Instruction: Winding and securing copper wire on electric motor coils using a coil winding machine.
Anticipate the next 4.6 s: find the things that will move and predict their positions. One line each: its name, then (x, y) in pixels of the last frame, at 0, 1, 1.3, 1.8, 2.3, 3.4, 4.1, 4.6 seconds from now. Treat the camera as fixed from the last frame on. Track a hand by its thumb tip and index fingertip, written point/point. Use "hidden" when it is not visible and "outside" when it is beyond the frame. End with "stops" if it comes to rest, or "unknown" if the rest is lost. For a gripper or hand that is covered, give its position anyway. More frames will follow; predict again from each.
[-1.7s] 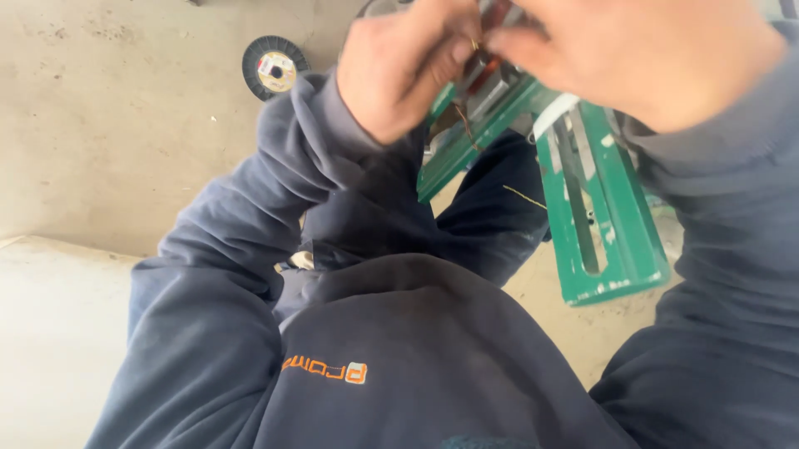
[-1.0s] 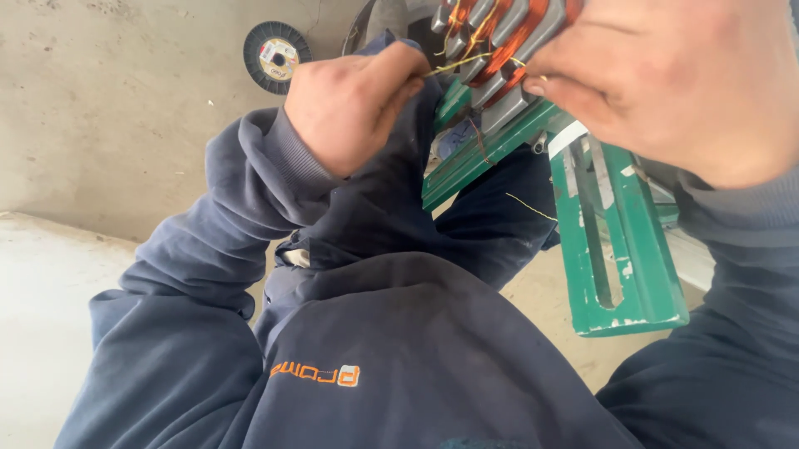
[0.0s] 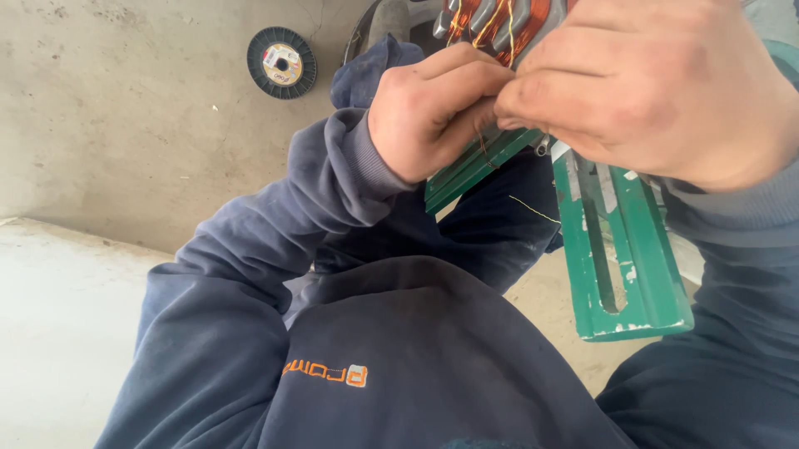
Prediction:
short yellow tie string: (512, 85) (514, 111) (521, 82) (509, 72) (513, 89) (529, 65) (514, 80) (501, 91)
left hand: (503, 110)/(512, 84) (494, 130)/(519, 135) (502, 138)/(520, 120) (492, 86)/(501, 69) (479, 105)/(512, 94) (485, 123)/(478, 111) (497, 90)/(493, 78) (492, 107)/(484, 95)
right hand: (524, 116)/(523, 99) (537, 86)/(565, 78) (564, 92)/(575, 84) (516, 92)/(527, 77) (525, 99)/(543, 87) (586, 60)/(600, 42) (513, 131)/(535, 69) (521, 92)/(520, 73)

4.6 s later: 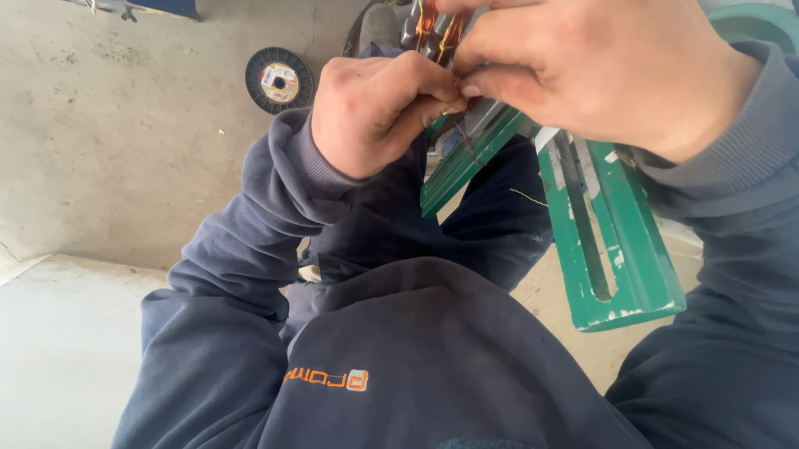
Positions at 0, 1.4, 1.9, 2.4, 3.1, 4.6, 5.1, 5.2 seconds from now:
short yellow tie string: (459, 85) (478, 67) (481, 65) hidden hidden hidden hidden hidden
short yellow tie string: (528, 197) (528, 197) (528, 197) (528, 197) (561, 213) hidden hidden hidden
green slotted winding frame with copper coils: (577, 162) (577, 162) (577, 162) (577, 162) (577, 162) hidden (637, 201) (655, 219)
left hand: (456, 102)/(444, 91) (456, 88)/(453, 105) (445, 111)/(453, 113) (416, 222)/(424, 222) (552, 244)/(568, 229) unknown
right hand: (476, 83)/(472, 65) (498, 62)/(516, 54) unknown

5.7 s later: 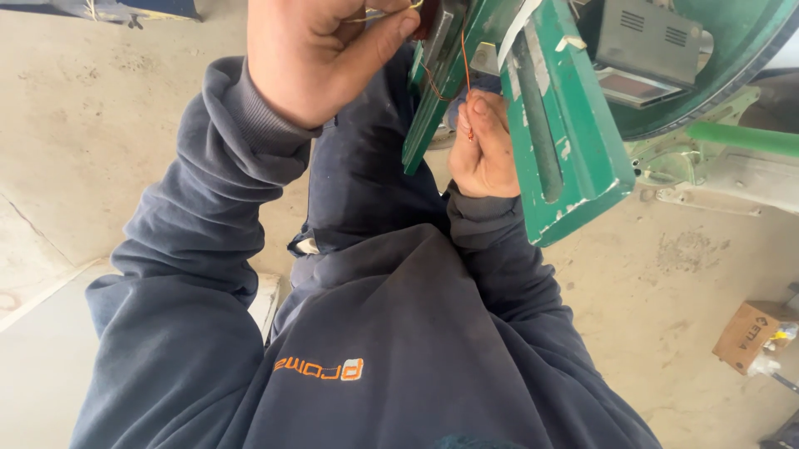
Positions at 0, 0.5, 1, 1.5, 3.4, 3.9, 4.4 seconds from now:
short yellow tie string: (381, 12) (360, 14) (342, 9) (345, 14) hidden hidden hidden
left hand: (399, 27)/(406, 18) (392, 7)/(390, 16) outside/(380, 10) (382, 8)/(376, 5) (408, 3)/outside unknown
right hand: (464, 106)/(480, 98) (466, 109)/(478, 101) (466, 109)/(478, 98) (458, 107)/(475, 97) (448, 109)/(485, 85) (467, 93)/(490, 65) (466, 90)/(488, 69)

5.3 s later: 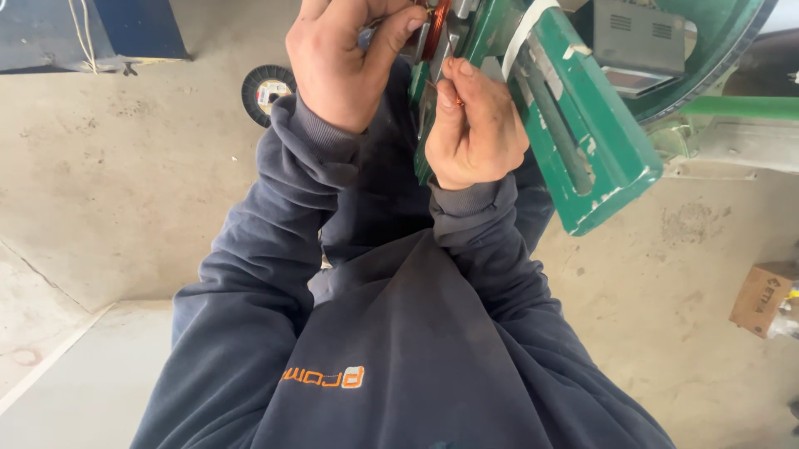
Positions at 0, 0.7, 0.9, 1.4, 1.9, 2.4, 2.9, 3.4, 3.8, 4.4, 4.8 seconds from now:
short yellow tie string: (422, 5) (435, 15) (433, 16) (458, 32) (444, 40) (432, 46) (419, 35) (374, 9) outside (377, 16) outside
green slotted winding frame with copper coils: (547, 69) (547, 69) (547, 69) (547, 69) (547, 69) (547, 69) (547, 69) (467, 51) (420, 12) stops
copper wire end: (452, 62) (465, 67) (469, 68) (464, 85) (452, 95) hidden hidden hidden hidden hidden hidden
left hand: (415, 14)/(398, 5) (422, 18)/(406, 12) (425, 25)/(413, 8) (424, 55)/(427, 34) (412, 58)/(412, 44) (389, 52)/(407, 36) (424, 47)/(410, 31) (369, 18)/(360, 6) (372, 16)/outside (390, 77)/(382, 71) (338, 47)/(347, 51)
right hand: (449, 76)/(466, 64) (468, 102)/(484, 76) (472, 110)/(490, 81) (465, 139)/(485, 111) (460, 168)/(477, 147) (599, 410)/outside (649, 429)/(678, 415) unknown

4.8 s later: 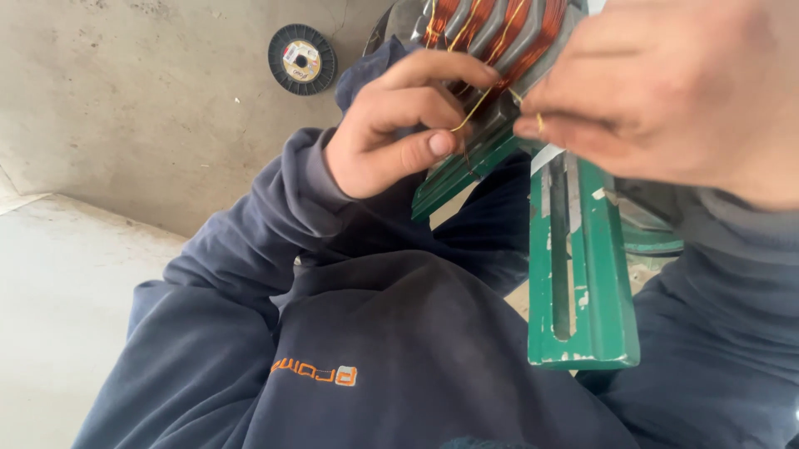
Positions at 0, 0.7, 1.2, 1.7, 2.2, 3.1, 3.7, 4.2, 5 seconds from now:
short yellow tie string: (493, 90) (487, 103) (468, 129) (460, 95) (469, 89) (491, 96) (489, 100) (477, 98) (472, 106)
left hand: (446, 135)/(450, 136) (485, 135)/(493, 117) (467, 143)/(479, 135) (452, 101)/(465, 86) (442, 121)/(456, 103) (437, 151)/(453, 149) (446, 169)/(456, 162) (474, 129)/(463, 76) (469, 126)/(457, 113)
right hand: (530, 128)/(539, 101) (529, 161)/(523, 116) (498, 116)/(487, 87) (510, 100)/(527, 90) (536, 69)/(487, 24) (581, 51)/(586, 44) (576, 50)/(585, 48) (527, 93)/(558, 87) (511, 127)/(503, 67)

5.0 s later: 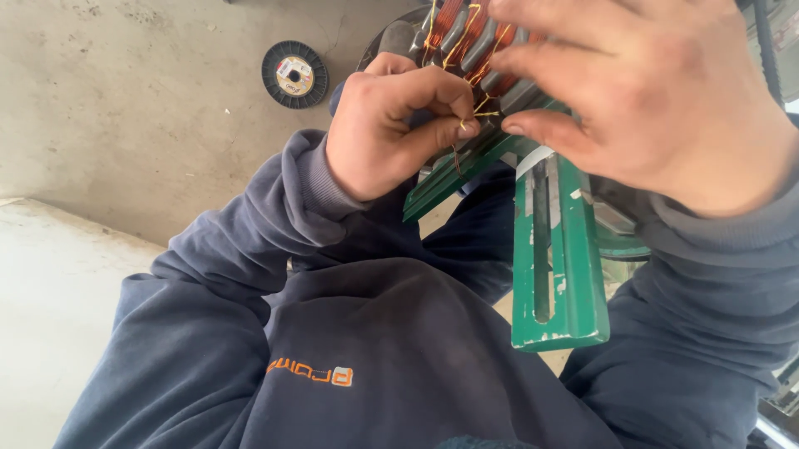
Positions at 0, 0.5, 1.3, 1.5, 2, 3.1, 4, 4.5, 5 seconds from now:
short yellow tie string: (478, 112) (471, 112) (466, 108) (477, 117) (502, 97) hidden hidden hidden hidden
left hand: (474, 131)/(464, 118) (470, 132)/(461, 117) (440, 117)/(458, 108) (443, 127)/(464, 116) (440, 151)/(464, 142) (426, 285)/(446, 271) (464, 250)/(475, 269) (496, 188)/(518, 151) (491, 184)/(515, 154)
right hand: (517, 131)/(512, 74) (498, 115)/(514, 100) (483, 96)/(495, 88) (495, 115)/(514, 101) (589, 62)/(597, 57) (597, 366)/(601, 350) (551, 178)/(567, 174) (530, 163)/(549, 156) (543, 181)/(562, 174)

